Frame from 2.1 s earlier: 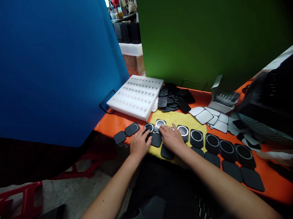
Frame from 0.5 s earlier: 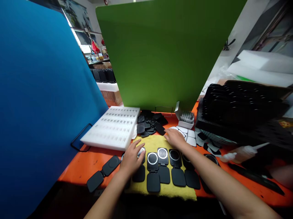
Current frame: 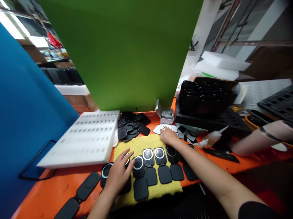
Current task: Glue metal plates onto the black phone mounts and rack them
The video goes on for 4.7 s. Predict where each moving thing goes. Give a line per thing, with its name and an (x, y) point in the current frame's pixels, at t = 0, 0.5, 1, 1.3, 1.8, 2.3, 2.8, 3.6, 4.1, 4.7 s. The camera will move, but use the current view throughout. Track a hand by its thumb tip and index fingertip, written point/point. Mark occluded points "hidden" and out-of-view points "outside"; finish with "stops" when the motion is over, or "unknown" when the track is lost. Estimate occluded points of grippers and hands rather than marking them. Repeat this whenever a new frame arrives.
bunch of white backing papers: (166, 129) (166, 131) (167, 130) (168, 121) (166, 136) (170, 140) (188, 139) (185, 132) (194, 125) hidden
left hand: (132, 161)/(134, 152) (139, 162)/(141, 154) (148, 165)/(149, 156) (155, 157)/(156, 151) (164, 139)/(162, 134) (171, 141)/(168, 136) (185, 115)/(184, 118) (187, 108)/(183, 109) stops
right hand: (161, 135)/(161, 131) (168, 141)/(167, 129) (162, 138)/(164, 132) (172, 125)/(171, 123) (177, 132)/(169, 132) (177, 141)/(175, 137) (192, 142)/(189, 141) (191, 133)/(188, 134) (200, 124)/(197, 123) (194, 124)/(192, 122)

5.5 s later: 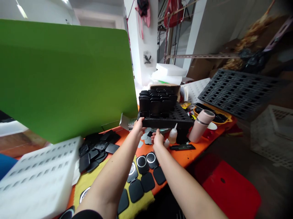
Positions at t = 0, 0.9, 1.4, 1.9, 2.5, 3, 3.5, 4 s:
small white glue bottle: (167, 144) (167, 144) (167, 144) (167, 144) (167, 144) (145, 144) stops
left hand: (144, 118)/(143, 120) (137, 129)/(136, 129) (124, 168)/(126, 163) (111, 174)/(112, 168) (100, 177)/(101, 173) (110, 175)/(110, 168) (101, 172)/(124, 161) (100, 174)/(107, 176)
right hand: (158, 129)/(155, 131) (156, 146)/(155, 141) (170, 138)/(175, 132) (176, 142)/(181, 133) (165, 146)/(169, 137) (142, 147)/(144, 136) (159, 151)/(137, 153) (130, 167)/(128, 176)

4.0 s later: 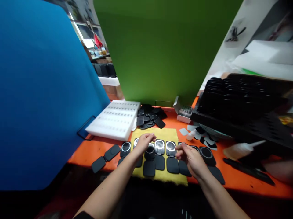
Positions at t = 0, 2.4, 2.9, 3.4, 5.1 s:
bunch of black-and-white adhesive sheets: hidden hidden (125, 105) (119, 111) (144, 122)
left hand: (153, 133)/(155, 137) (142, 107)/(142, 109) (123, 106)/(125, 107) (119, 114)/(119, 112) (143, 123)/(143, 121)
right hand: (182, 143)/(176, 148) (153, 127)/(157, 120) (146, 126)/(146, 121) (138, 119)/(139, 119) unknown

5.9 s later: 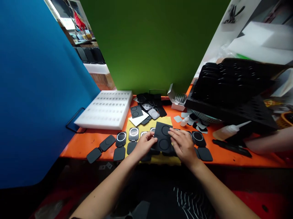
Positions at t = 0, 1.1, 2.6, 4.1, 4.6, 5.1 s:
white two-panel pad backing sheet: (163, 137) (160, 164) (151, 154) (145, 163) (155, 163) (159, 159)
black adhesive pad with ring imprint: hidden (203, 144) (153, 127) (151, 129) (158, 127) (154, 133)
left hand: (158, 139)/(158, 137) (154, 161)/(154, 165) (146, 150)/(148, 149) (141, 156)/(145, 156) (149, 157)/(150, 158) (155, 154)/(157, 152)
right hand: (172, 141)/(167, 134) (207, 144)/(203, 139) (158, 140)/(153, 129) (157, 143)/(152, 132) (162, 131)/(162, 128) (156, 134)/(159, 133)

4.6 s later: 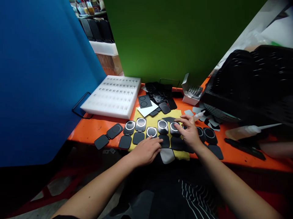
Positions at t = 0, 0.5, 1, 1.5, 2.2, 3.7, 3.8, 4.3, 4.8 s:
white two-panel pad backing sheet: (166, 156) (169, 153) (169, 152) (169, 152) (169, 152) (172, 138) (169, 130) (166, 129) (158, 128)
black adhesive pad with ring imprint: (170, 120) (163, 125) stops
black adhesive pad with ring imprint: hidden hidden hidden hidden hidden hidden (172, 135) (192, 130) (210, 125)
left hand: (160, 150)/(160, 150) (165, 147)/(167, 145) (165, 147)/(167, 145) unknown
right hand: (177, 124)/(175, 121) (167, 126)/(169, 127) (167, 125)/(168, 126) (167, 126)/(167, 126) (166, 126)/(167, 126) (181, 125)/(179, 124) (179, 139)/(175, 134) (175, 140)/(170, 135) (220, 132)/(214, 130)

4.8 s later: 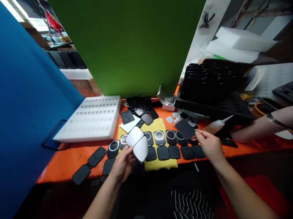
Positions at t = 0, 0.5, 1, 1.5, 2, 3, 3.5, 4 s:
white two-panel pad backing sheet: (137, 144) (172, 174) (169, 181) (108, 153) (69, 156) stops
black adhesive pad with ring imprint: (185, 129) (175, 137) (165, 145) (168, 135) (171, 127) (135, 148) stops
left hand: (135, 148)/(138, 144) (162, 180)/(166, 174) (158, 189)/(163, 181) (99, 158)/(104, 150) (65, 164)/(58, 163) (140, 176)/(143, 165) stops
right hand: (193, 133)/(189, 132) (167, 147)/(164, 146) (165, 156)/(166, 156) unknown

